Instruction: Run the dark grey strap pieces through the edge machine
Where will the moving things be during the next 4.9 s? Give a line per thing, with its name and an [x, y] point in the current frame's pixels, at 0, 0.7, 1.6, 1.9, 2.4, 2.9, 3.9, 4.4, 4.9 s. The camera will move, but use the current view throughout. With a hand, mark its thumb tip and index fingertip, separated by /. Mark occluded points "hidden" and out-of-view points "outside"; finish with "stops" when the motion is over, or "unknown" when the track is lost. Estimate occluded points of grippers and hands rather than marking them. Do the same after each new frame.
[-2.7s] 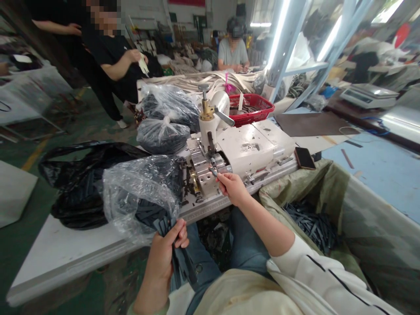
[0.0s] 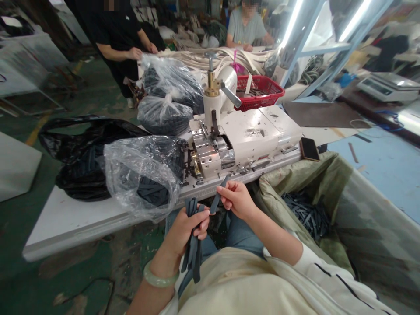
bundle of dark grey straps: [194, 238] [196, 238] [186, 235] [192, 235] [199, 246] [194, 233] [184, 227] [177, 230] [174, 228]
dark grey strap piece: [219, 194] [216, 191] [236, 155] hidden hidden hidden hidden hidden hidden
dark grey strap piece: hidden hidden hidden hidden hidden [214, 193] [201, 200] [217, 157] [239, 152]
left hand: [211, 212]/[210, 215] [214, 211]/[211, 216] [202, 206]/[201, 211] [210, 208]/[209, 212] [222, 220]/[217, 225] [203, 199]/[205, 205] [197, 199]/[194, 203] [189, 199]/[191, 200] [187, 199]/[188, 200]
right hand: [218, 188]/[226, 195] [216, 183]/[214, 190] [238, 146]/[237, 154] [322, 186]/[302, 175] [207, 194]/[206, 196] [230, 182]/[228, 182] [206, 207]/[206, 218] [217, 155]/[218, 165] [240, 147]/[238, 155]

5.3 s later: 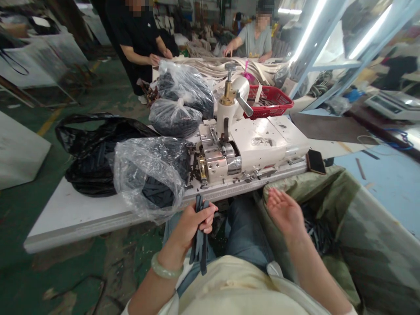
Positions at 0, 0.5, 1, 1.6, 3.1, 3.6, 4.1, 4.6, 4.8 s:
bundle of dark grey straps: [199, 234] [201, 258] [195, 254] [197, 240] [188, 239] [213, 243] [207, 254] [195, 247] [194, 246]
dark grey strap piece: hidden [213, 227] [226, 206] [227, 204] [245, 161] hidden hidden hidden hidden
left hand: [217, 209]/[215, 211] [215, 214]/[220, 224] [212, 211]/[215, 222] [212, 207]/[206, 211] [204, 204]/[200, 210] [236, 219]/[229, 219] [233, 227]/[227, 225] [217, 215]/[216, 220] [213, 210]/[214, 218]
right hand: [287, 191]/[279, 189] [222, 206]/[226, 212] [240, 194]/[243, 200] [248, 207]/[246, 194] [251, 154]/[249, 163] [246, 207]/[239, 203] [215, 212]/[216, 216] [235, 189]/[235, 191] [238, 187]/[238, 189]

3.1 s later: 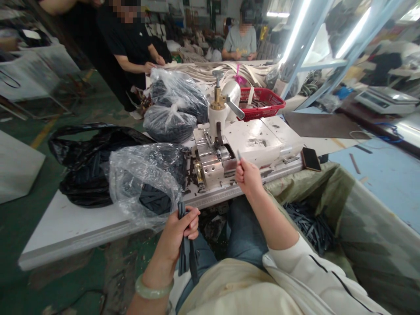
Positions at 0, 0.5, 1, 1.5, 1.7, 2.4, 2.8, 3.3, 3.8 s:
bundle of dark grey straps: [186, 245] [212, 248] [206, 259] [194, 253] [192, 252] [196, 253] [199, 249] [194, 251] [191, 247]
dark grey strap piece: hidden hidden hidden [219, 208] [219, 207] [225, 203] [225, 202] [214, 201] [220, 167]
left hand: [200, 209]/[198, 214] [233, 221]/[227, 222] [231, 230]/[225, 229] [214, 219]/[214, 223] [211, 214]/[212, 222] [215, 219]/[217, 224] [218, 218]/[217, 222] [214, 215]/[213, 222] [208, 211]/[213, 213]
right hand: [246, 156]/[244, 164] [243, 209]/[237, 205] [213, 216]/[214, 220] [231, 191]/[232, 194] [234, 189]/[235, 191] [231, 196]/[225, 192] [222, 196]/[225, 201] [215, 197]/[209, 203] [217, 164]/[218, 171]

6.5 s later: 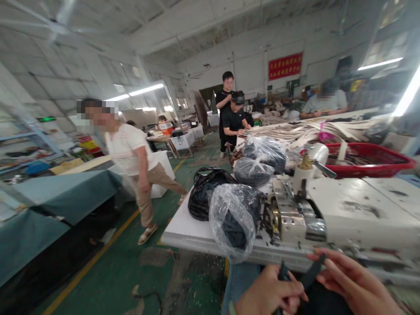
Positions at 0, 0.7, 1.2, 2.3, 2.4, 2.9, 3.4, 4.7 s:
bundle of dark grey straps: [282, 291] [287, 309] [283, 305] [279, 299] [277, 290] [275, 289] [298, 303] hidden
dark grey strap piece: [312, 273] [313, 266] [313, 263] [304, 237] [307, 219] [313, 217] hidden hidden
left hand: [305, 290]/[301, 291] [313, 290]/[308, 293] [309, 284]/[308, 290] [305, 275]/[301, 284] [301, 270]/[299, 279] [296, 266]/[294, 275] [312, 267]/[312, 277] unknown

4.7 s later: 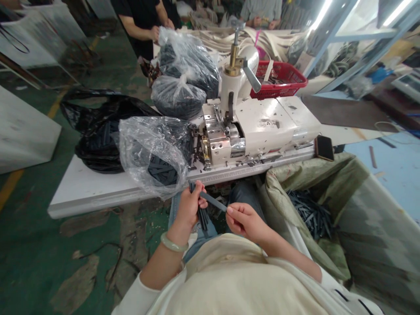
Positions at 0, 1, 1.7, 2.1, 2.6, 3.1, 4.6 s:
dark grey strap piece: [214, 202] [227, 198] [231, 196] [232, 192] [228, 189] [225, 188] [230, 189]
right hand: [227, 209]/[233, 225] [249, 190]/[233, 194] [237, 196]/[229, 193] [232, 184]/[232, 194] [232, 180]/[225, 184] [228, 178]/[222, 182] [228, 184]/[232, 189]

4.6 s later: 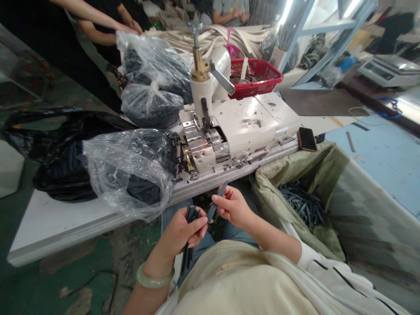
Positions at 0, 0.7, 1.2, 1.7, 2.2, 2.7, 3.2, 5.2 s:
bundle of dark grey straps: [188, 239] [189, 240] [189, 241] [185, 236] [184, 235] [200, 219] [183, 229] [197, 223]
dark grey strap piece: [217, 202] [218, 202] [204, 188] [208, 148] [307, 166] hidden hidden hidden
left hand: [211, 217]/[205, 222] [210, 219]/[205, 222] [209, 211]/[206, 218] [202, 204]/[205, 206] [191, 198]/[203, 203] [201, 193]/[200, 185] [186, 194]/[188, 192] [197, 188]/[210, 190]
right hand: [213, 197]/[220, 201] [215, 197]/[221, 201] [205, 185]/[203, 196] [207, 148]/[211, 156] [315, 166]/[303, 164] [202, 222]/[204, 231] [214, 216]/[208, 227] unknown

